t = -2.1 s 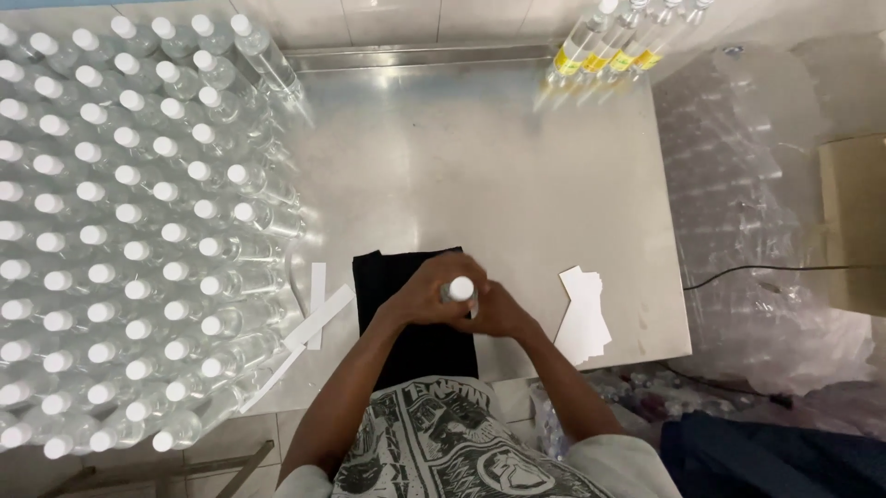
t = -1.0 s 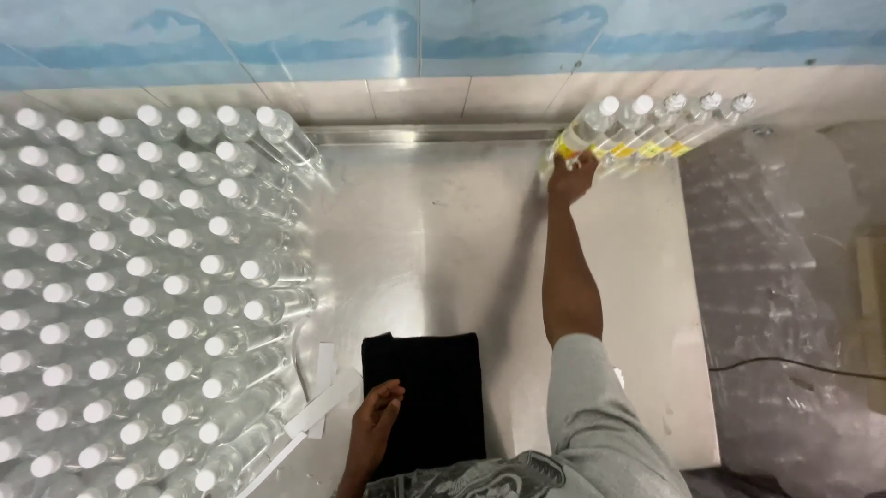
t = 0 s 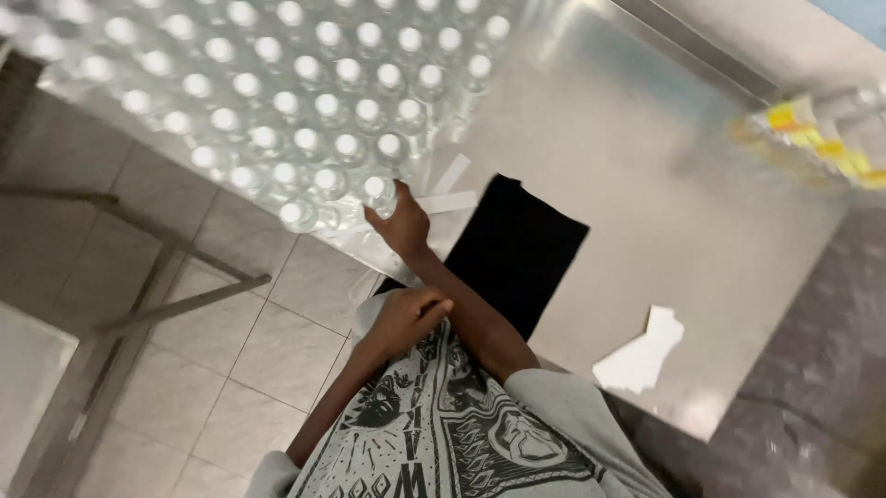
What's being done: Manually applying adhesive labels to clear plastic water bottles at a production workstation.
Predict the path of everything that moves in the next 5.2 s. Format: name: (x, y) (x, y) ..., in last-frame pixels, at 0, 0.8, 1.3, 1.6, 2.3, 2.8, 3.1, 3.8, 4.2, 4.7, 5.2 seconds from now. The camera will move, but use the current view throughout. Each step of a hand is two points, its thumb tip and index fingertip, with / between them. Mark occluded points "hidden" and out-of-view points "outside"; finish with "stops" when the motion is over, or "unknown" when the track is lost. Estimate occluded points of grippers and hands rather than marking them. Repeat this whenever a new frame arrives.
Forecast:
clear water bottle with white cap: (381, 198) (515, 268) (509, 270) stops
yellow label with white back: hidden hidden (666, 339) (671, 344) (509, 262) (491, 257) (478, 246) (510, 266) (536, 256) (523, 254) (517, 245)
stack of yellow labels with white backs: (641, 353) (641, 353) (641, 353) (641, 353) (663, 340) (657, 341) (660, 361) (636, 337) (634, 350) stops
left hand: (453, 299)/(449, 304) (516, 288)/(506, 244) (501, 285)/(487, 244) (504, 287)/(490, 245) (521, 270)/(535, 265) (504, 264)/(515, 258) (489, 256)/(501, 248) (510, 248)/(534, 265) (534, 256)/(566, 239) (533, 292)/(549, 256) (548, 289)/(541, 273)
right hand: (364, 206)/(392, 182) (609, 328)/(622, 324) (650, 355)/(679, 364) (653, 360)/(676, 368) (642, 335)/(688, 353) (614, 340)/(646, 355) (645, 363)/(668, 365) (620, 331)/(645, 324) (519, 288)/(549, 267) (529, 293)/(555, 271) (544, 283)/(547, 267)

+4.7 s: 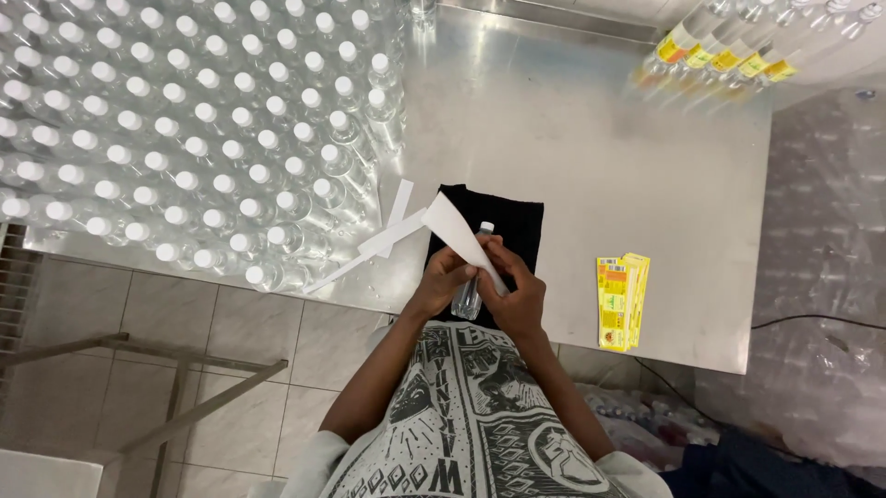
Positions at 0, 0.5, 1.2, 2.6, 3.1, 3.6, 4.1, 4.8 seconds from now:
yellow label with white back: (461, 238) (451, 231) (441, 226) (379, 299) (310, 284) (373, 240) (410, 211) (404, 221)
white backing paper strip: hidden hidden hidden (446, 251) (412, 217) (424, 229) (391, 206) (391, 206)
left hand: (480, 268)/(487, 232) (494, 261)/(486, 251) (496, 260)/(493, 242) (344, 312)/(347, 311) (287, 315)/(290, 312) (341, 279)/(345, 274) (377, 254)/(382, 252) (401, 277)/(406, 279)
right hand: (480, 271)/(494, 243) (485, 255)/(482, 240) (491, 269)/(494, 252) (484, 230)/(479, 236) (434, 222)/(433, 222) (453, 238)/(453, 228) (414, 279)/(412, 271) (442, 272)/(433, 265)

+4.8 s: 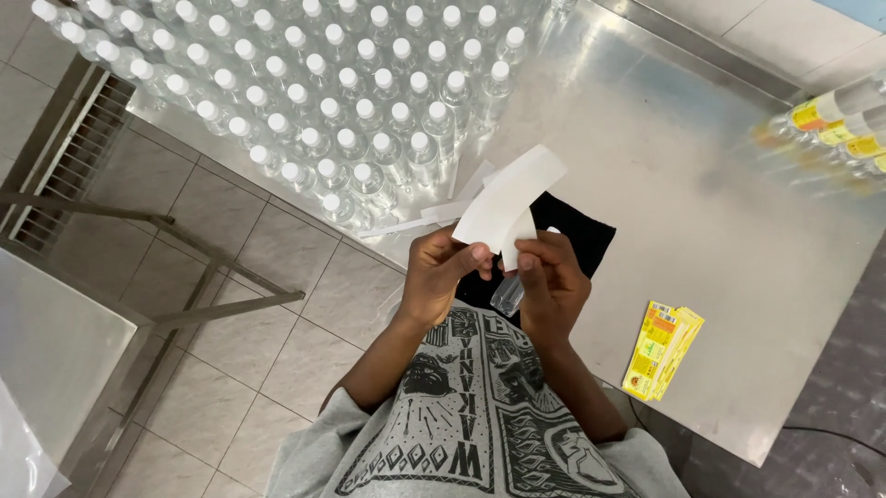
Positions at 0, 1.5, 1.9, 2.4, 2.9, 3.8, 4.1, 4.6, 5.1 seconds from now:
yellow label with white back: (507, 196) (500, 208) (520, 190) (491, 204) (393, 200) (551, 214) (532, 233) (552, 250) (547, 251)
white backing paper strip: hidden hidden hidden (558, 212) (466, 203) (472, 179) stops
left hand: (483, 249)/(486, 253) (496, 256)/(490, 260) (499, 259)/(497, 266) (468, 272)/(474, 251) (403, 263)/(371, 224) (456, 246)/(473, 214) (533, 209)/(540, 195) (546, 232)/(552, 231) (564, 247)/(576, 231)
right hand: (529, 257)/(521, 248) (500, 270)/(508, 260) (507, 265)/(514, 258) (574, 244)/(568, 246) (472, 230)/(476, 224) (544, 226)/(556, 224) (527, 252)/(538, 250) (577, 243)/(572, 236) (576, 245)/(567, 247)

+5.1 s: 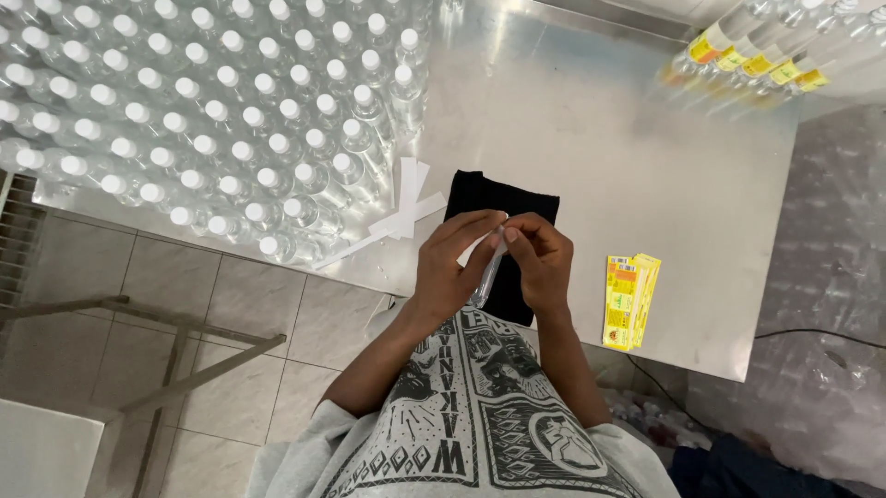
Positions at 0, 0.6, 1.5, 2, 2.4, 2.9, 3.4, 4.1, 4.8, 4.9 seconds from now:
yellow label with white back: (485, 239) (489, 234) (488, 229) (478, 269) (489, 260) (493, 272) (487, 283) stops
left hand: (496, 233)/(503, 214) (452, 204)/(459, 198) (428, 222)/(469, 239) (453, 247)/(451, 221) (453, 243)/(445, 212) (455, 263)/(454, 259) (454, 276)/(448, 272) stops
right hand: (511, 226)/(505, 229) (518, 227)/(516, 227) (509, 268)/(502, 266) (534, 297)/(521, 296) (531, 277)/(549, 257) (528, 287)/(537, 278) (515, 288)/(527, 275) stops

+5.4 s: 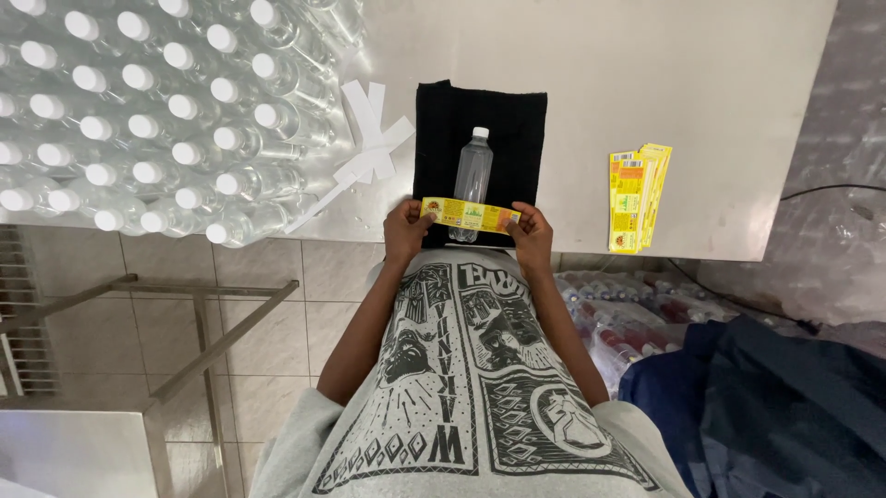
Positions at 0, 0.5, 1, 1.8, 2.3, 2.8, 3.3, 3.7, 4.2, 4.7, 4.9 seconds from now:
clear water bottle with white cap: (472, 184) (472, 184) (476, 183) (479, 181) (487, 162) (467, 181) (456, 168) (462, 237) (448, 238) (446, 218) (452, 220)
yellow label with white back: (471, 216) (470, 215) (488, 218) (471, 215) (471, 217) (471, 236) (514, 165) (511, 238) (507, 270) (499, 244) (501, 247)
left hand: (436, 214)/(429, 210) (434, 215)/(405, 190) (494, 222)/(467, 204) (487, 245)/(461, 214) (454, 199)/(437, 160) (494, 150)/(459, 106) (370, 130)/(393, 122) (368, 254)/(429, 217) (351, 191)/(402, 135) (360, 203)/(434, 157) (375, 196)/(458, 159)
right hand: (501, 219)/(512, 203) (497, 218)/(508, 201) (505, 222)/(515, 206) (458, 162)/(508, 139) (457, 151)/(523, 124) (453, 181)/(475, 127) (451, 226)/(494, 187) (468, 228)/(505, 189) (467, 280)/(525, 223) (461, 266)/(497, 201) (471, 258)/(501, 206)

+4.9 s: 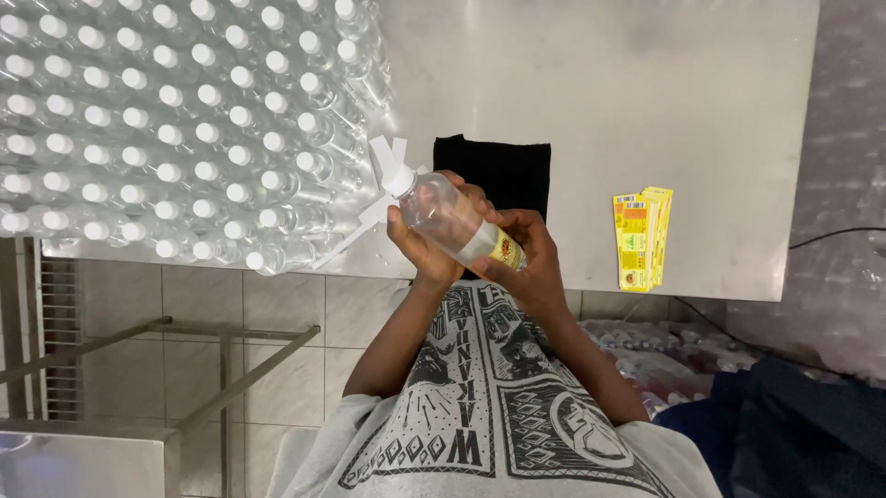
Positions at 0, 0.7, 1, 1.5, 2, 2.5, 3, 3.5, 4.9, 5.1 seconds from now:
clear water bottle with white cap: (454, 224) (445, 205) (510, 171) (588, 38) outside outside stops
clear water bottle with white cap: (363, 77) (363, 77) (363, 77) (363, 77) (363, 77) (361, 70) (474, 174) (481, 200) (478, 218) (478, 218)
yellow label with white back: (498, 250) (478, 247) (521, 206) (572, 58) outside outside stops
stack of yellow labels with white backs: (642, 239) (642, 239) (642, 239) (642, 239) (642, 239) (642, 239) (642, 239) (632, 213) (642, 217) (642, 217)
left hand: (389, 208)/(461, 178) (386, 176)/(452, 163) (489, 170)/(486, 154) (575, 98)/(539, 77) (395, 189)/(388, 189) (380, 62)/(344, 85) (500, 190)/(471, 182) (500, 212)/(464, 214) (479, 170)/(476, 180) (497, 177)/(488, 178)
right hand: (474, 265)/(501, 222) (483, 281)/(487, 216) (494, 226)/(526, 183) (563, 55)/(604, 44) outside (609, 64)/(611, 60) (639, 246)/(653, 240) (613, 231)/(641, 222) (496, 193)/(523, 155) (495, 194)/(522, 151)

